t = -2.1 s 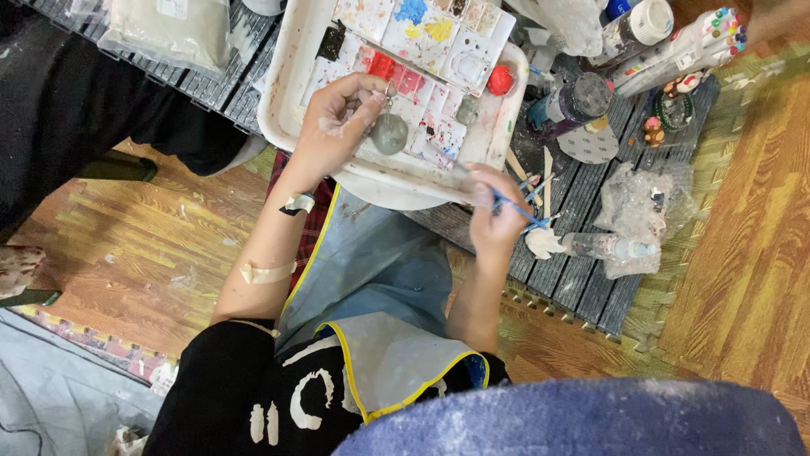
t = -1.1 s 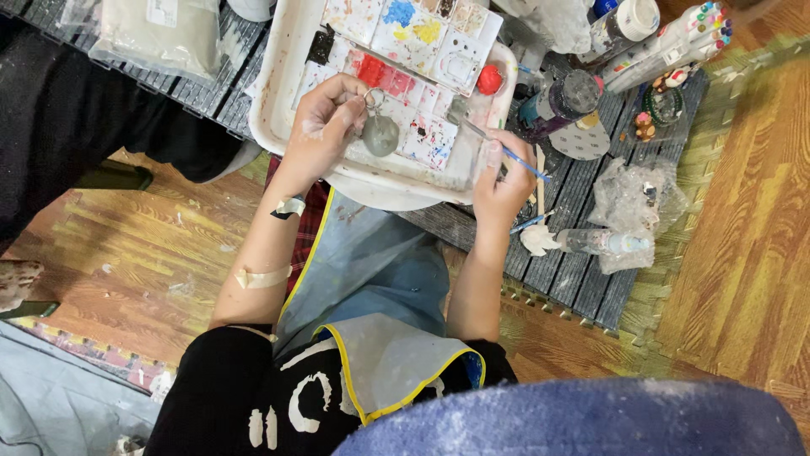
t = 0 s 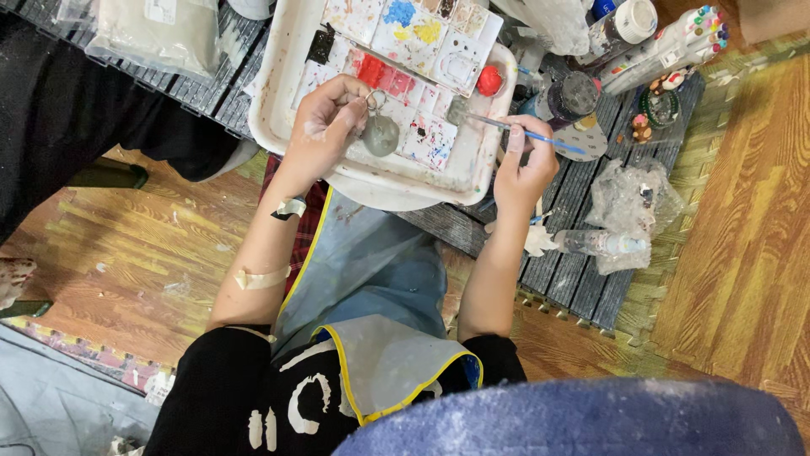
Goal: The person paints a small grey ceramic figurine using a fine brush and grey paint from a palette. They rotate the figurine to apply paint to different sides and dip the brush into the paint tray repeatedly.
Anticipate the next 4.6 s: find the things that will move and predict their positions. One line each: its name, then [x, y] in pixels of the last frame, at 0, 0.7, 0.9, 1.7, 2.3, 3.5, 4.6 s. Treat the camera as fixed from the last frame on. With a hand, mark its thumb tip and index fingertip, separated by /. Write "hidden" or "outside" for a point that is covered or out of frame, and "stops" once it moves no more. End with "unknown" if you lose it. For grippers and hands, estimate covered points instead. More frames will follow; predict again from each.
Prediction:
fine blue-handled paintbrush: [521, 132] [527, 142] [519, 126] [507, 87] [521, 127] [491, 203] [488, 206]
right hand: [519, 125]/[515, 120] [526, 136]/[524, 130] [513, 119]/[513, 116] [495, 90]/[495, 86] [521, 121]/[513, 119] [498, 209]/[488, 199] [488, 205]/[477, 195]

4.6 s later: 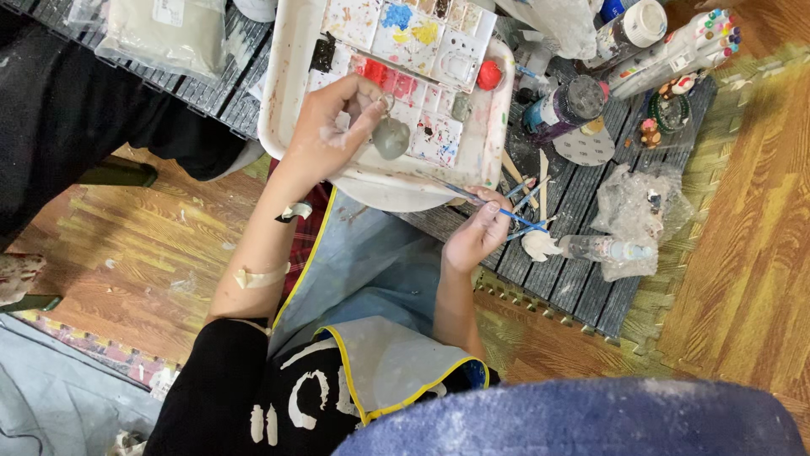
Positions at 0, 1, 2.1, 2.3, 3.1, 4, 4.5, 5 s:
small grey ceramic figurine keychain: [391, 138] [376, 128] [374, 130] [374, 129] [375, 131] [364, 113] [361, 90] [354, 84]
fine blue-handled paintbrush: [494, 208] [494, 205] [426, 186] [434, 187] [443, 188] [460, 199] [450, 173] [430, 140]
white folding paint palette: [400, 67] [400, 67] [400, 67] [400, 67] [400, 67] [410, 58] [425, 70] [419, 65]
small red ball: [489, 75] [489, 75] [489, 75] [489, 75] [489, 75] [495, 94] [484, 156] [473, 156]
left hand: [382, 106]/[379, 104] [348, 80]/[352, 80] [344, 85]/[347, 85] [345, 84]/[348, 82] [346, 85]/[349, 85] [346, 54]/[344, 51] [345, 34]/[341, 29] [338, 29]/[332, 28]
right hand: [494, 206]/[482, 196] [495, 205]/[482, 195] [414, 174]/[419, 171] [427, 178]/[430, 173] [433, 179]/[433, 173] [442, 188]/[438, 183] [443, 170]/[436, 157] [420, 131]/[413, 127]

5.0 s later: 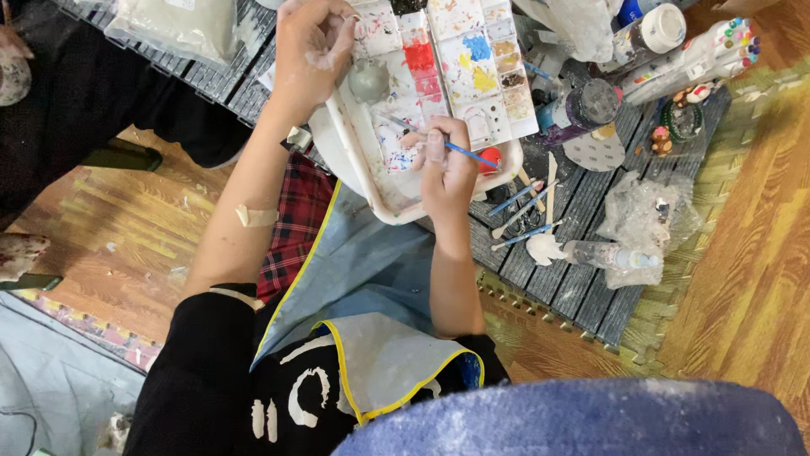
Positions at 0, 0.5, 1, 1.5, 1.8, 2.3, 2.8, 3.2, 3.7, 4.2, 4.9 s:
fine blue-handled paintbrush: [443, 142] [441, 137] [451, 138] [430, 135] [446, 136] [436, 126] [439, 140] [435, 136] [444, 141] [451, 124] [473, 128]
white folding paint palette: [438, 66] [424, 49] stops
small red ball: [489, 161] [487, 142] stops
right hand: [433, 132]/[427, 128] [435, 129]/[424, 120] [444, 127]/[430, 120] [429, 129]/[417, 124] [440, 125]/[429, 121] [441, 127]/[422, 120] [439, 134]/[414, 128] [437, 127]/[415, 121] [451, 132]/[424, 128] [463, 124]/[447, 112] [471, 121]/[452, 109]

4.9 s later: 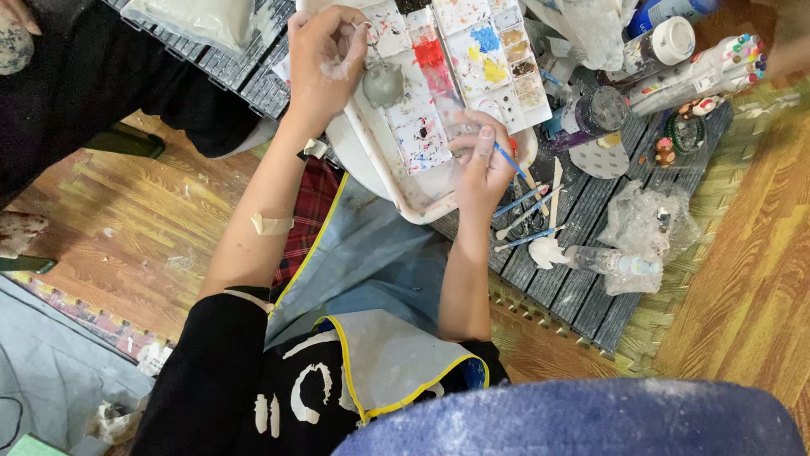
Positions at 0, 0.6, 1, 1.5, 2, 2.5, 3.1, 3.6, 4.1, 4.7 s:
small grey ceramic figurine keychain: [382, 84] [383, 83] [382, 84] [382, 84] [381, 82] [379, 96] [398, 136] [414, 146] stops
fine blue-handled paintbrush: [486, 137] [492, 141] [474, 133] [463, 131] [461, 136] [469, 139] [474, 188] [483, 209] [497, 207] [499, 207]
white plastic tray: [421, 79] [421, 79] [421, 79] [421, 79] [421, 79] [415, 83] [409, 86] [408, 91] stops
white folding paint palette: [448, 56] [448, 56] [448, 56] [448, 56] [448, 56] [438, 59] [424, 70] [409, 74] [418, 75] [418, 75]
small red ball: [507, 151] [507, 151] [507, 151] [507, 151] [507, 151] [510, 126] [515, 90] [502, 58] [515, 64] [515, 64]
left hand: [365, 34]/[362, 29] [366, 34]/[363, 29] [363, 32]/[362, 27] [364, 33]/[361, 27] [364, 32]/[360, 27] [358, 45]/[354, 45] [368, 124]/[362, 119] [378, 158]/[372, 152] stops
right hand: [485, 130]/[467, 117] [492, 132]/[474, 119] [478, 135]/[484, 126] [468, 139]/[470, 127] [465, 142]/[461, 132] [476, 143]/[475, 132] [476, 195]/[481, 187] [480, 209]/[477, 202] [514, 207]/[498, 200] [491, 187]/[481, 190]

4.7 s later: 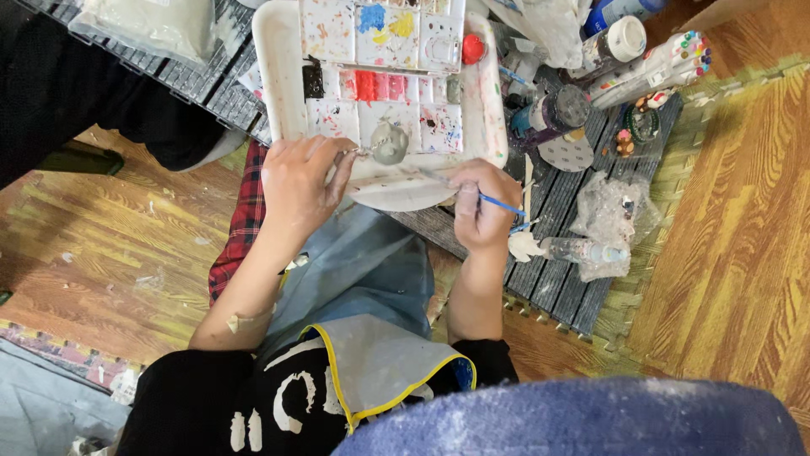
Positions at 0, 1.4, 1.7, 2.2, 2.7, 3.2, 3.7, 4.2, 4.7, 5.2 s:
fine blue-handled paintbrush: [475, 194] [483, 164] [474, 162] [486, 178] [463, 180] [482, 185] [468, 176] [488, 194] [482, 173] [474, 184]
right hand: [465, 175]/[457, 179] [486, 145]/[470, 155] [479, 146]/[465, 150] [505, 161]/[480, 169] [481, 174]/[458, 173] [515, 174]/[484, 175] [489, 172]/[465, 171] [512, 180]/[476, 184] [506, 170]/[497, 170] [492, 194]/[479, 184]

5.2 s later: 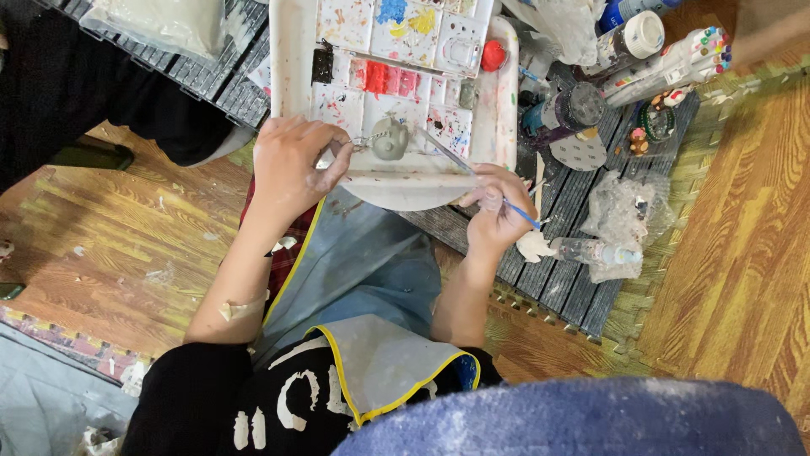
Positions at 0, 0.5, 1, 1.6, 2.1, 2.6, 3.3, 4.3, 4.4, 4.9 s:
small grey ceramic figurine keychain: [390, 138] [391, 139] [388, 139] [389, 139] [389, 139] [394, 142] [394, 143] [424, 148] [427, 146] [438, 133]
fine blue-handled paintbrush: [478, 179] [476, 174] [473, 186] [459, 196] [465, 197] [479, 173] [491, 159] [495, 209] [496, 218] [480, 204]
white plastic tray: [392, 82] [392, 82] [392, 82] [392, 82] [392, 82] [392, 82] [392, 82] [392, 107] stops
white folding paint palette: [399, 61] [399, 61] [399, 61] [399, 61] [399, 61] [399, 61] [399, 61] [374, 86] [373, 81] [367, 81]
small red ball: [492, 56] [492, 56] [492, 56] [492, 56] [492, 56] [492, 56] [492, 56] [447, 8] [441, 2] hidden
left hand: [348, 149]/[340, 148] [348, 149]/[340, 149] [347, 148]/[339, 150] [349, 150]/[341, 151] [349, 149]/[340, 151] [355, 154]/[347, 153] [358, 160]/[349, 159] [417, 124]/[411, 116] [422, 119]/[419, 108] [433, 117]/[427, 110]
right hand: [496, 188]/[483, 178] [494, 184]/[480, 173] [485, 184]/[476, 179] [464, 194]/[460, 185] [475, 193]/[472, 185] [492, 171]/[485, 164] [508, 147]/[501, 143] [550, 210]/[520, 207] [549, 213]/[514, 211] [498, 218]/[499, 209]

